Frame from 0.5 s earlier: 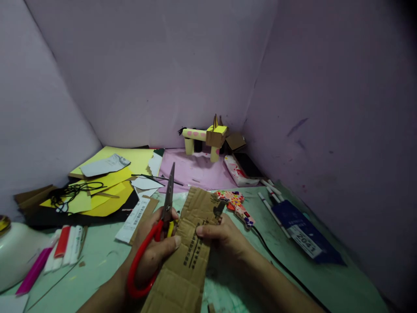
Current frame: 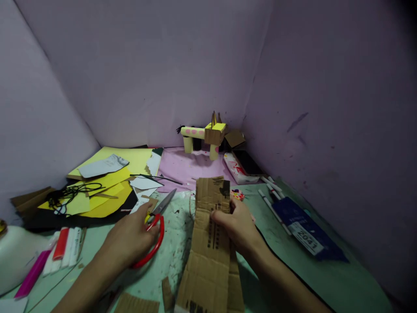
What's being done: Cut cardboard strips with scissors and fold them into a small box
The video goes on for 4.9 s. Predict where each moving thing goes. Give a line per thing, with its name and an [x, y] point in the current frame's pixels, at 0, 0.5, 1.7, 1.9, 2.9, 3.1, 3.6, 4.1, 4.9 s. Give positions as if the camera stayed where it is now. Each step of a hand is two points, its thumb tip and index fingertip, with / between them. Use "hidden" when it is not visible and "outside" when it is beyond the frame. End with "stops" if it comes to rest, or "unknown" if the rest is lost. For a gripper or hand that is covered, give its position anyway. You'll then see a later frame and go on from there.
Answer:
printed brown cardboard strips: [211, 248] [178, 239] [184, 252] [187, 253] [168, 226] [162, 235] [139, 214] [143, 213] [172, 206]
left hand: [160, 220]/[158, 205] [179, 219]/[181, 199] [181, 219]/[188, 209] [186, 219]/[191, 211] [163, 206]/[164, 199] [150, 200]/[150, 191] [98, 194]/[90, 175] [109, 193]/[103, 176] [137, 218]/[127, 217]
right hand: [213, 214]/[212, 204] [177, 252]/[175, 215] [195, 212]/[187, 208] [194, 214]/[188, 208] unknown

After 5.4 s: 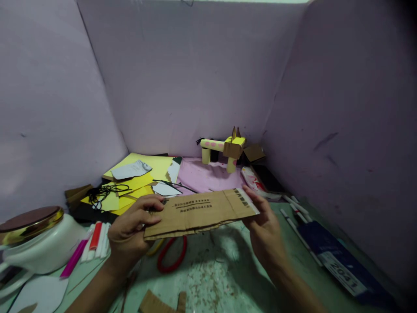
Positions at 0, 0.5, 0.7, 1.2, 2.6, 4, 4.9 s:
printed brown cardboard strips: [199, 214] [221, 224] [232, 217] [220, 227] [231, 229] [199, 263] [189, 267]
left hand: [169, 225]/[163, 221] [187, 251]/[204, 250] [180, 238]/[190, 227] [194, 234]/[204, 243] [216, 303]/[222, 241] [199, 232]/[195, 226] [196, 232]/[196, 230]
right hand: [240, 213]/[243, 200] [224, 221]/[220, 218] [227, 222]/[222, 216] [219, 229]/[212, 222] [224, 226]/[222, 223] [191, 288]/[184, 268] [195, 290]/[176, 265]

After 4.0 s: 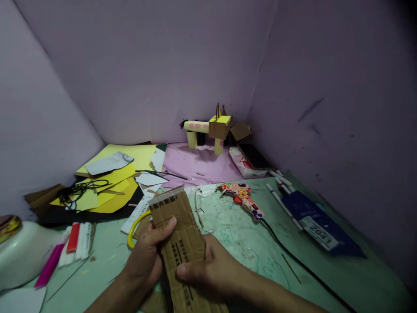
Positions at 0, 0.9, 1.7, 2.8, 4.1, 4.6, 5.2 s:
printed brown cardboard strips: [184, 250] [171, 257] [193, 245] [198, 238] [197, 249] [195, 244] [185, 245]
left hand: [182, 220]/[179, 213] [177, 221]/[179, 218] [203, 237]/[205, 226] [207, 243]/[210, 234] [194, 222]/[193, 225] [190, 221]/[184, 226] [177, 215]/[178, 215]
right hand: [175, 277]/[169, 257] [176, 281]/[159, 257] [195, 194]/[190, 204] [194, 197]/[190, 201] [190, 202]/[191, 203] [189, 207]/[186, 199] [186, 202]/[174, 205]

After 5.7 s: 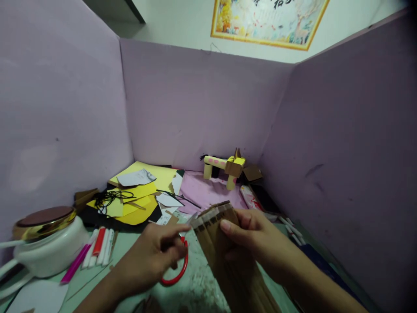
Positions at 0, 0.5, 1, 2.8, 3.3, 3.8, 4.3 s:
red and yellow handled scissors: [181, 240] [176, 233] [196, 260] hidden [196, 265] [194, 255] [160, 230]
printed brown cardboard strips: [231, 265] [262, 278] [272, 273] [251, 281] [251, 279] [254, 282] [243, 268]
left hand: [182, 238]/[189, 238] [166, 249]/[176, 223] [182, 261]/[199, 232] unknown
right hand: [215, 224]/[218, 228] [239, 244]/[246, 250] [254, 239]/[252, 247] [245, 264]/[242, 279] [246, 263]/[246, 277] [232, 249]/[238, 254] [218, 238]/[222, 242]

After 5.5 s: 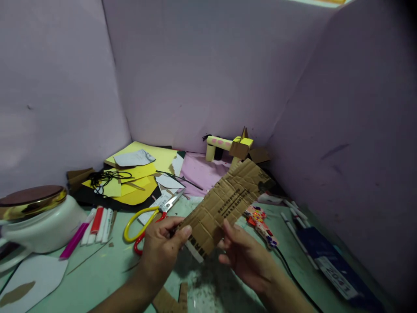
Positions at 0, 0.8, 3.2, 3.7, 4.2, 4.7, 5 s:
printed brown cardboard strips: [223, 207] [223, 231] [232, 232] [220, 234] [221, 229] [230, 221] [230, 221]
left hand: [193, 226]/[193, 228] [220, 248]/[219, 263] unknown
right hand: [223, 222]/[216, 224] [216, 223]/[206, 228] [248, 205]/[244, 213] [224, 219]/[217, 218] [217, 228]/[212, 226] [225, 217]/[225, 214] [225, 218]/[225, 213]

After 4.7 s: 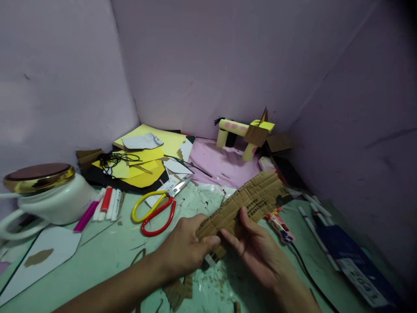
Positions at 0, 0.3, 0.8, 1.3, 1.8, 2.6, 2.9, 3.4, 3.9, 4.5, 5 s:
red and yellow handled scissors: [169, 196] [169, 196] [169, 196] [169, 196] [169, 196] [169, 196] [169, 196] [169, 196] [168, 196] [163, 202] [180, 215]
printed brown cardboard strips: [241, 211] [242, 212] [228, 214] [232, 211] [240, 210] [240, 214] [241, 214] [241, 212] [251, 207] [256, 206] [264, 204]
left hand: [217, 239]/[219, 237] [214, 237]/[215, 242] [217, 222]/[209, 232] [222, 230]/[213, 230] [220, 235]/[214, 233] [211, 242]/[215, 227] [207, 232]/[212, 235] [210, 231]/[214, 236] [148, 217]/[161, 201] [176, 199]/[173, 191] [180, 215]/[197, 192]
right hand: [236, 207]/[236, 204] [237, 208]/[236, 203] [232, 208]/[224, 205] [235, 208]/[225, 200] [239, 203]/[233, 202] [240, 208]/[234, 204] [237, 209]/[230, 205] [237, 206]/[226, 206] [250, 202]/[246, 198] [258, 202]/[254, 198] [264, 201]/[258, 195]

